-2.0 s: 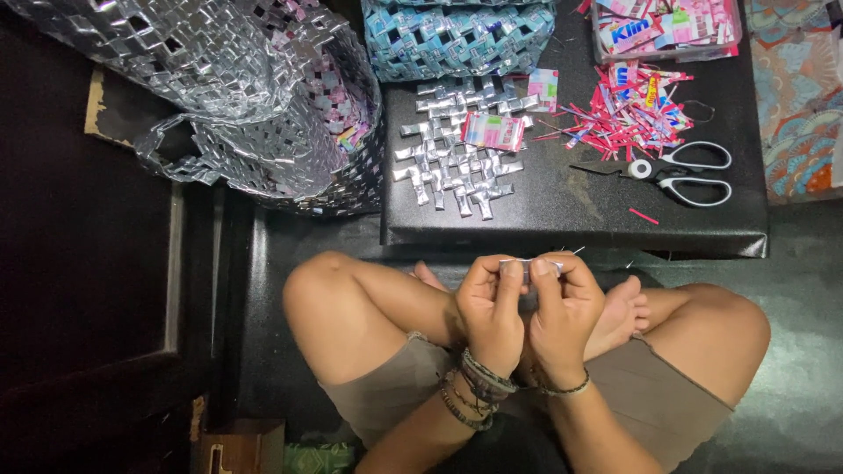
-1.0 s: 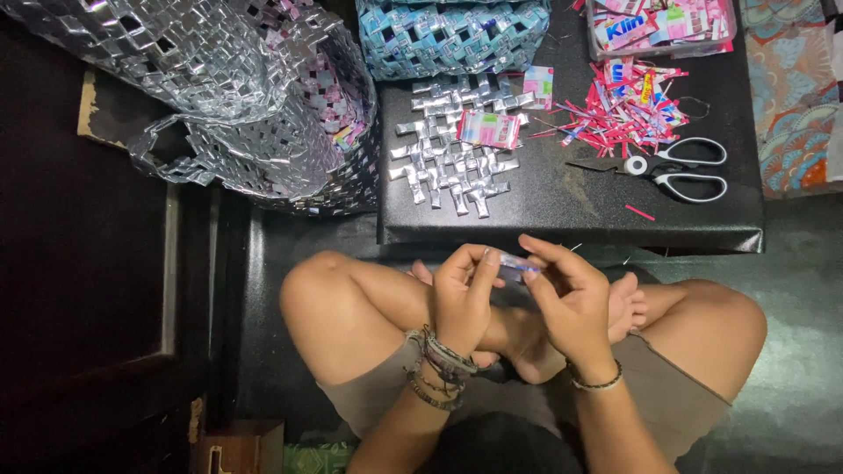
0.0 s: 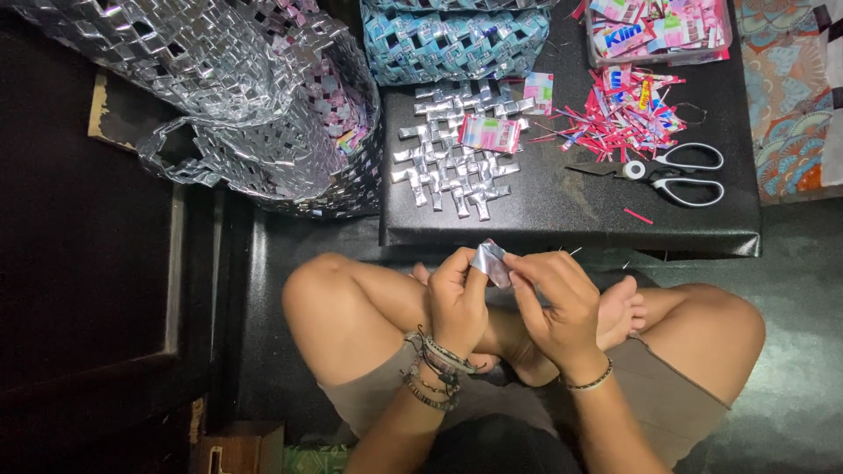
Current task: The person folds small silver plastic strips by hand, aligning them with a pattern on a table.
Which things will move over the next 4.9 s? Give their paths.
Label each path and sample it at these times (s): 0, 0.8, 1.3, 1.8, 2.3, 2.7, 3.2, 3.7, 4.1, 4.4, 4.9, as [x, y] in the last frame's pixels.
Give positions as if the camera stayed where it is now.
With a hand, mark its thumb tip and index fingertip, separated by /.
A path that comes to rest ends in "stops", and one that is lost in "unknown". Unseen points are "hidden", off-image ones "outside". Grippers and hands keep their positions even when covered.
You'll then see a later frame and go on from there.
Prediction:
small silver foil wrapper strip: [491, 262] [488, 260] [495, 278] [536, 291] [532, 294] [533, 290] [536, 295] [538, 302] [537, 312] [535, 337] [527, 305]
left hand: [484, 258]/[498, 280] [469, 254]/[489, 262] [468, 253]/[484, 260] [521, 270]/[516, 284] [509, 269]/[510, 282] [521, 265]/[520, 277] [522, 264]/[536, 264] [537, 302]/[532, 289] [534, 316]/[525, 299] [532, 340]/[515, 323] [519, 318]/[500, 310]
right hand: [511, 270]/[504, 256] [509, 273]/[509, 284] [492, 311]/[517, 293] [557, 293]/[590, 261] [545, 282]/[564, 280] [541, 275]/[554, 281] [551, 285]/[553, 280] [538, 301]/[542, 287] [536, 321]/[546, 310] [549, 356]/[555, 344] [551, 317]/[554, 324]

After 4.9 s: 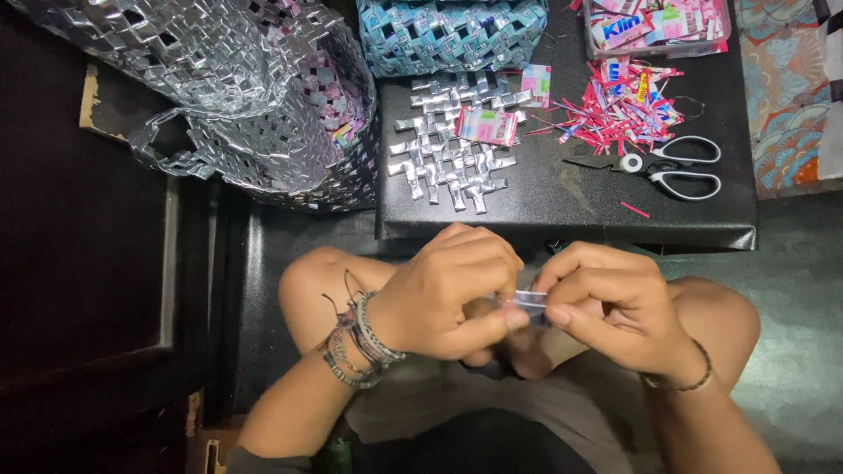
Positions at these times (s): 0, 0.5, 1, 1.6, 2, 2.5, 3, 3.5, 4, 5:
small silver foil wrapper strip: [528, 303] [515, 263] [522, 262] [521, 264] [521, 261] [524, 259] [527, 262] [523, 261] [521, 269] [512, 257]
left hand: [519, 316]/[500, 307] [525, 273]/[522, 271] [526, 266]/[527, 258] [509, 257]/[516, 270] [522, 265]/[521, 269] [528, 262]/[528, 252] [510, 256]/[519, 274] [520, 260]/[522, 264] [522, 264]/[524, 271] [502, 262]/[497, 240]
right hand: [552, 314]/[555, 322] [536, 266]/[537, 272] [531, 265]/[530, 263] [538, 261]/[534, 273] [539, 257]/[531, 279] [534, 259]/[529, 266] [551, 258]/[535, 283] [561, 253]/[538, 293] [533, 263]/[526, 272] [541, 263]/[540, 256]

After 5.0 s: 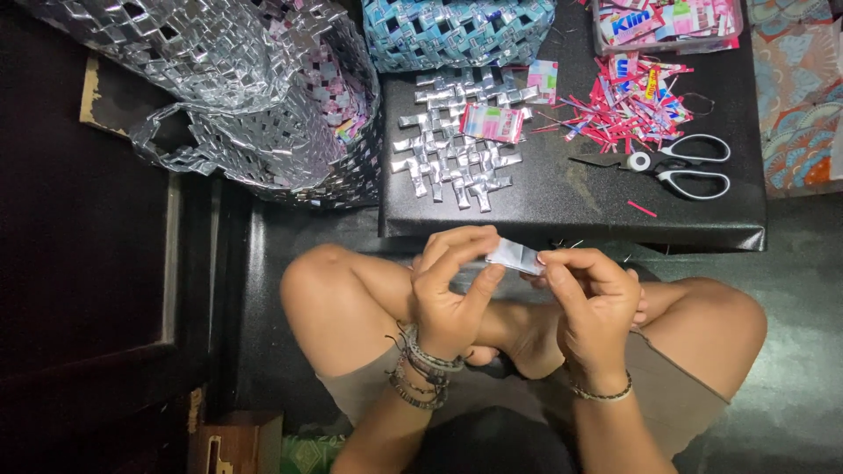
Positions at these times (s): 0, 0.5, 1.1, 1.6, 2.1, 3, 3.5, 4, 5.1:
small silver foil wrapper strip: [516, 257] [518, 262] [524, 278] [529, 293] [529, 295] [545, 295] [546, 289] [542, 279] [533, 257]
left hand: [506, 262]/[501, 240] [521, 268]/[520, 258] [514, 275]/[519, 265] [506, 292]/[511, 291] [502, 289]/[503, 296] [522, 281]/[529, 283] [536, 278]/[537, 305] [532, 270]/[532, 292] [524, 259]/[531, 250]
right hand: [545, 263]/[544, 256] [521, 268]/[532, 238] [541, 275]/[533, 265] [558, 291]/[551, 289] [552, 298]/[550, 304] [568, 297]/[565, 308] [570, 292]/[559, 306] [543, 279]/[536, 269] [544, 256]/[542, 249]

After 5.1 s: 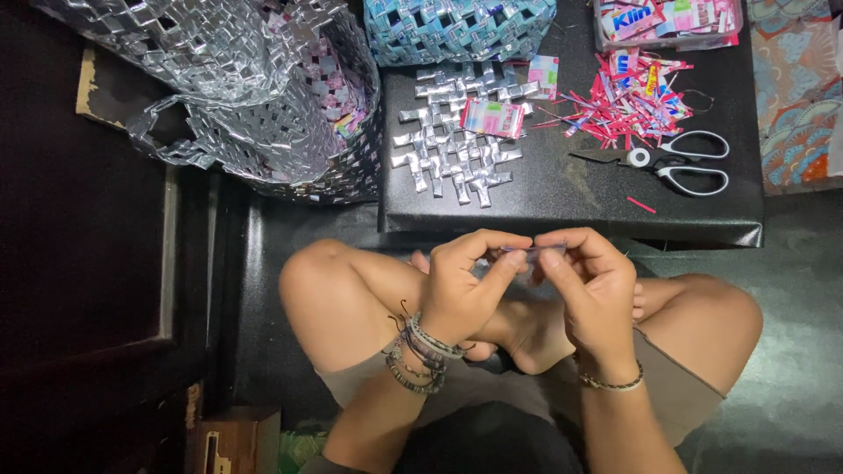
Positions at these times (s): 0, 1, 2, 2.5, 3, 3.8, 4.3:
small silver foil wrapper strip: [533, 253] [536, 286] [532, 267] [531, 254] [531, 255] [523, 244] [521, 250]
left hand: [525, 255]/[531, 245] [504, 278]/[522, 287] [532, 264]/[528, 271] [510, 251]/[511, 265] [519, 253]/[511, 266] [501, 227]/[519, 274] [497, 228]/[495, 272]
right hand: [544, 252]/[542, 245] [570, 287]/[556, 299] [554, 262]/[548, 279] [558, 241]/[550, 256] [541, 243]/[535, 267] [541, 230]/[533, 266] [521, 274]/[527, 229]

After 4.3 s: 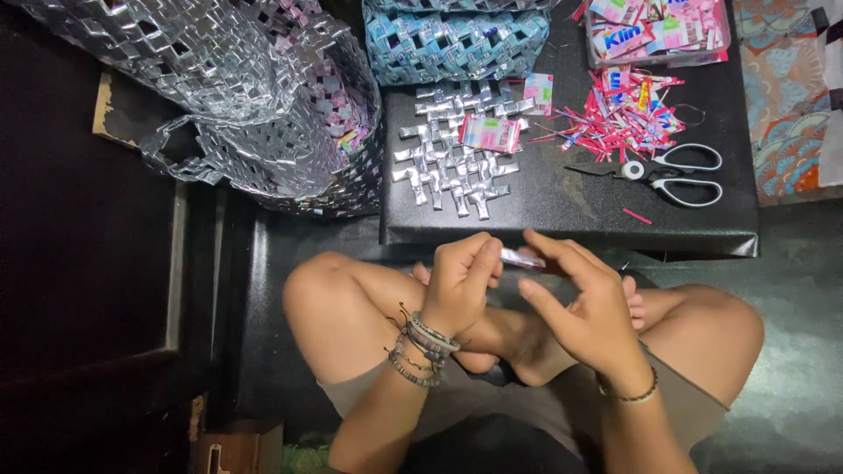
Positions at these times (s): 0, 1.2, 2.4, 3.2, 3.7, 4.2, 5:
small silver foil wrapper strip: [519, 258] [497, 248] [495, 243] [498, 255] [529, 268] [545, 267] [544, 290]
left hand: [494, 237]/[494, 280] [497, 251]/[503, 270] [499, 249]/[499, 233] [483, 252]/[495, 242] [503, 256]/[499, 262] [516, 249]/[526, 254] [520, 294]/[531, 282]
right hand: [519, 282]/[524, 237] [518, 267]/[510, 249] [509, 259]/[509, 263] [509, 273]/[516, 269] [544, 265]/[564, 261] [564, 263]/[571, 263] [556, 299]/[558, 292]

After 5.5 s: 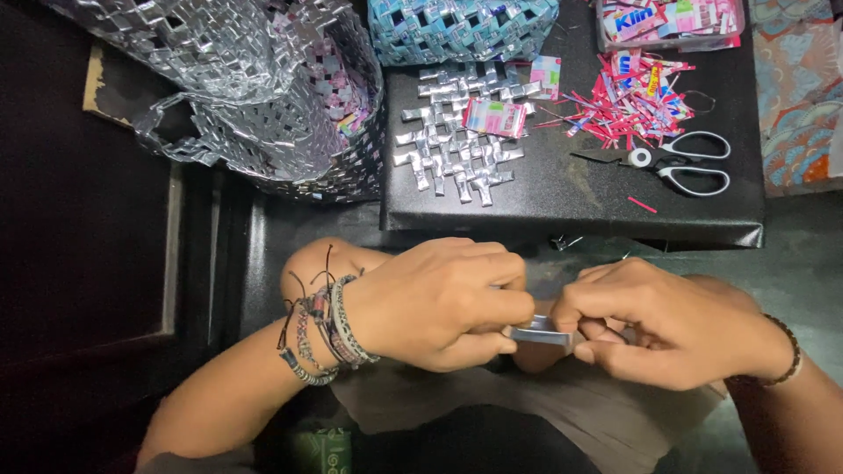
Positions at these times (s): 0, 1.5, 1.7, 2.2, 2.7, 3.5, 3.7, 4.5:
small silver foil wrapper strip: [541, 334] [527, 241] [524, 239] [518, 228] [532, 240] [520, 272] [523, 267] [530, 264]
left hand: [507, 343]/[502, 322] [508, 243]/[507, 236] [501, 238]/[502, 225] [499, 239]/[498, 226] [535, 267]/[541, 255] [519, 275]/[523, 276] [517, 266]/[517, 272] [516, 257]/[519, 261]
right hand: [590, 351]/[579, 351] [548, 251]/[554, 242] [552, 244]/[558, 231] [557, 245]/[558, 226] [532, 262]/[536, 230] [540, 275]/[543, 276] [546, 268]/[548, 276] [519, 271]/[527, 257]

